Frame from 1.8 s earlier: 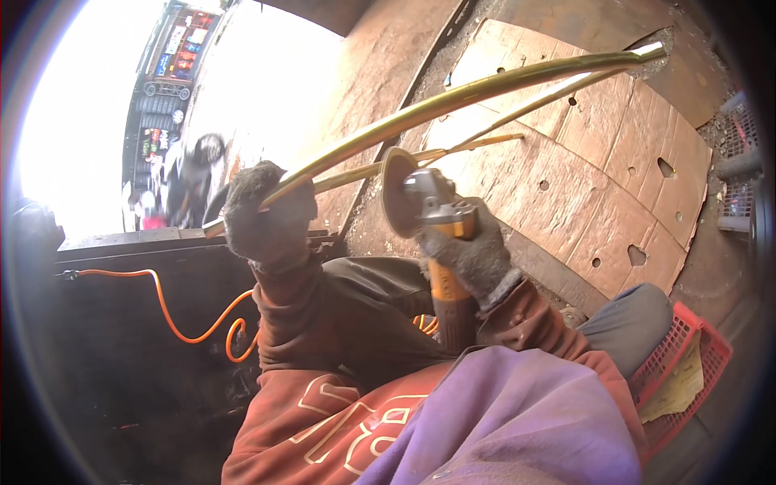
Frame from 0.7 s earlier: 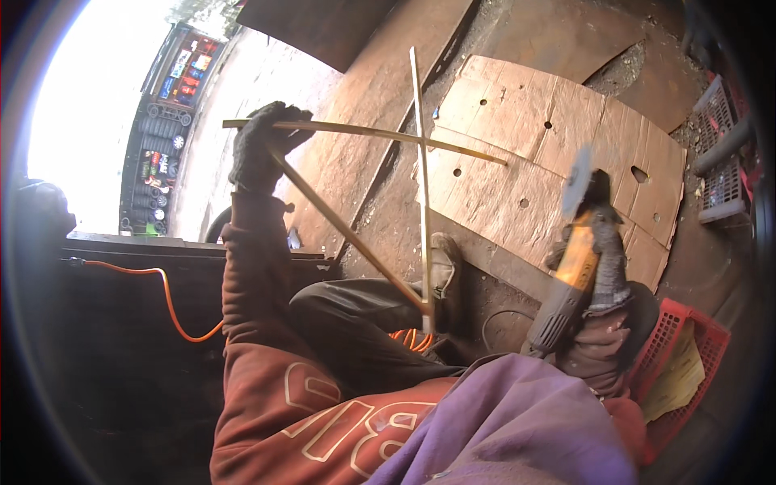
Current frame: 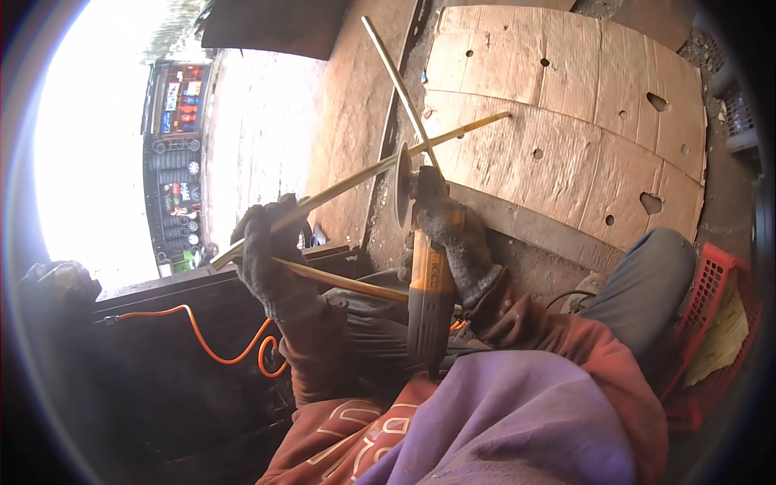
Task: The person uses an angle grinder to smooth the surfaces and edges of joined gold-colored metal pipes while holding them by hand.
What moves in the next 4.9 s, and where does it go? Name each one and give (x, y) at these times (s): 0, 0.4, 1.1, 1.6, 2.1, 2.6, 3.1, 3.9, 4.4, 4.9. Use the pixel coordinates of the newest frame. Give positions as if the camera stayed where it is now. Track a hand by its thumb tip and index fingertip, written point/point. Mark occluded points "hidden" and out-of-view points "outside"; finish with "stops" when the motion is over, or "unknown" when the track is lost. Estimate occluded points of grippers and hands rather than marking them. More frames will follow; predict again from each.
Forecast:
gold metal pipe frame: (427, 144) (429, 144) (429, 115) (433, 106) (434, 122) (432, 128) (433, 133) (442, 138) stops
orange and grey angle grinder: (432, 259) (438, 255) (438, 226) (443, 217) (447, 232) (461, 235) (452, 238) (467, 239) stops
left hand: (256, 221)/(264, 206) (259, 231)/(266, 215) (234, 148)/(246, 138) (231, 117)/(250, 115) (244, 159)/(257, 162) (245, 178)/(258, 177) (261, 190)/(262, 192) (260, 206)/(268, 214) (268, 216)/(270, 220) (265, 208)/(276, 220)
right hand: (428, 220)/(421, 209) (441, 211)/(435, 202) (425, 186)/(425, 179) (430, 177)/(437, 170) (432, 204)/(440, 188) (440, 216)/(457, 197) (426, 225)/(442, 198) (448, 211)/(457, 200) (456, 202)/(459, 195) (449, 207)/(458, 192)

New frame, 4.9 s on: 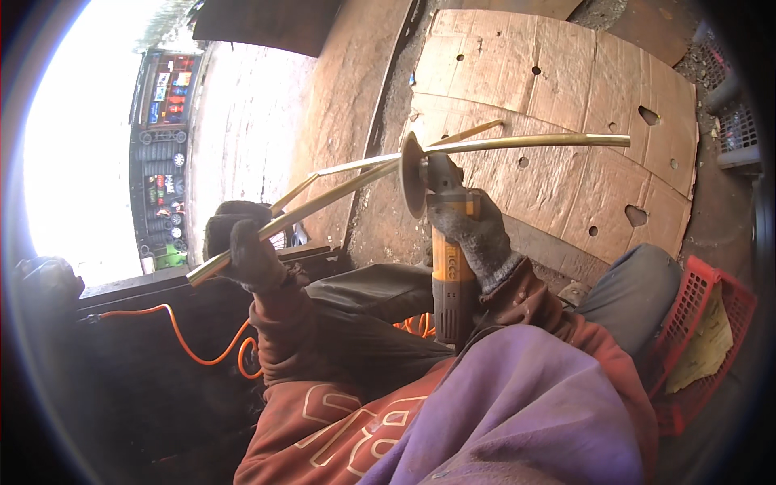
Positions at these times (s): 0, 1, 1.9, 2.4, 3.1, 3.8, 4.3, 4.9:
gold metal pipe frame: (429, 149) (410, 144) (407, 145) (414, 156) (412, 152) (421, 155) (423, 153) (413, 155)
orange and grey angle grinder: (450, 245) (436, 246) (404, 247) (434, 255) (414, 270) (409, 270) (400, 281) (426, 259)
left hand: (245, 215)/(256, 226) (245, 208)/(246, 205) (248, 214)/(247, 206) (244, 221)/(255, 215) (242, 215)/(236, 203) (256, 219)/(256, 218) (254, 214)/(257, 214) (242, 215)/(243, 205)
right hand: (430, 217)/(439, 201) (416, 219)/(429, 204) (380, 220)/(390, 211) (405, 236)/(419, 217) (396, 249)/(407, 231) (388, 246)/(401, 234) (378, 258)/(395, 240) (403, 232)/(417, 213)

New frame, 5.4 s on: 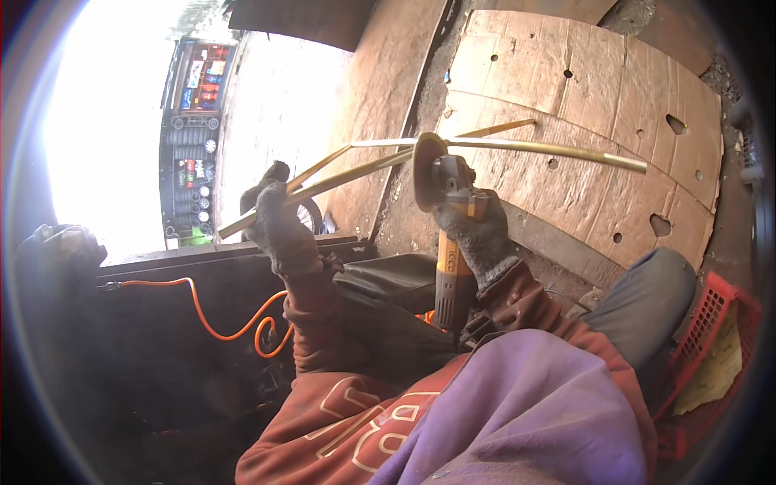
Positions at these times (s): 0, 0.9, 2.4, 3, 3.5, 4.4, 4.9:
gold metal pipe frame: (446, 142) (463, 145) (455, 143) (459, 142) (455, 142) (442, 152) (458, 143)
orange and grey angle grinder: (453, 240) (458, 245) (451, 248) (459, 251) (469, 245) (472, 244) (465, 244)
left hand: (277, 187)/(281, 184) (286, 182)/(281, 176) (245, 178)/(257, 150) (253, 171)/(256, 142) (279, 163)/(282, 152) (284, 201)/(286, 200) (281, 194)/(293, 195)
right hand: (430, 219)/(444, 204) (442, 217)/(450, 213) (432, 220)/(437, 207) (438, 226)/(452, 206) (449, 216)/(463, 203) (451, 219)/(463, 200) (444, 217)/(463, 200)

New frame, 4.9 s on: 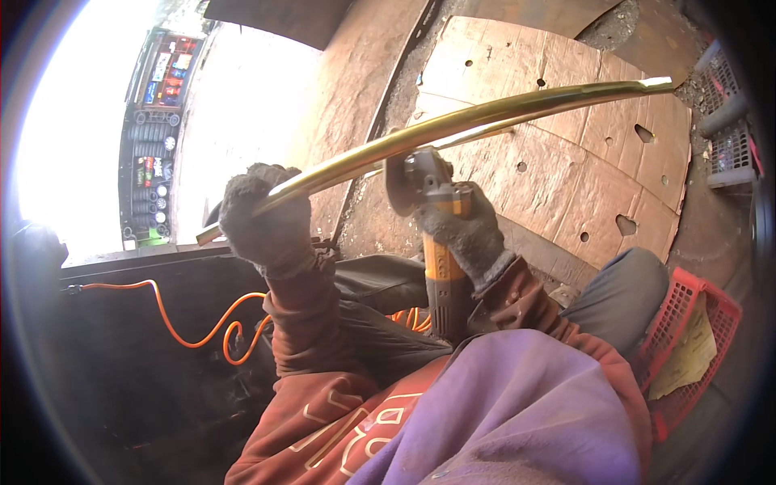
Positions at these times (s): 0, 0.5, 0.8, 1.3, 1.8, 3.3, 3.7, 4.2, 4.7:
gold metal pipe frame: (439, 142) (434, 144) (434, 146) (429, 145) (420, 146) (391, 141) (387, 153) (384, 161) (379, 165)
orange and grey angle grinder: (443, 242) (452, 246) (438, 246) (437, 243) (482, 240) (620, 187) (612, 196) stops
left hand: (253, 188)/(265, 190) (246, 193)/(264, 182) (278, 178)/(259, 177) (242, 174)/(237, 156) (239, 153)/(246, 135) (195, 93)/(202, 80) (203, 74)/(215, 53) (201, 78)/(215, 48) (193, 89)/(208, 63)
right hand: (423, 215)/(439, 198) (431, 219)/(447, 204) (419, 221)/(437, 202) (413, 216)/(432, 204) (493, 191)/(492, 187) (657, 148)/(625, 145) (657, 154)/(627, 153) (661, 152)/(628, 154) (654, 149)/(628, 150)

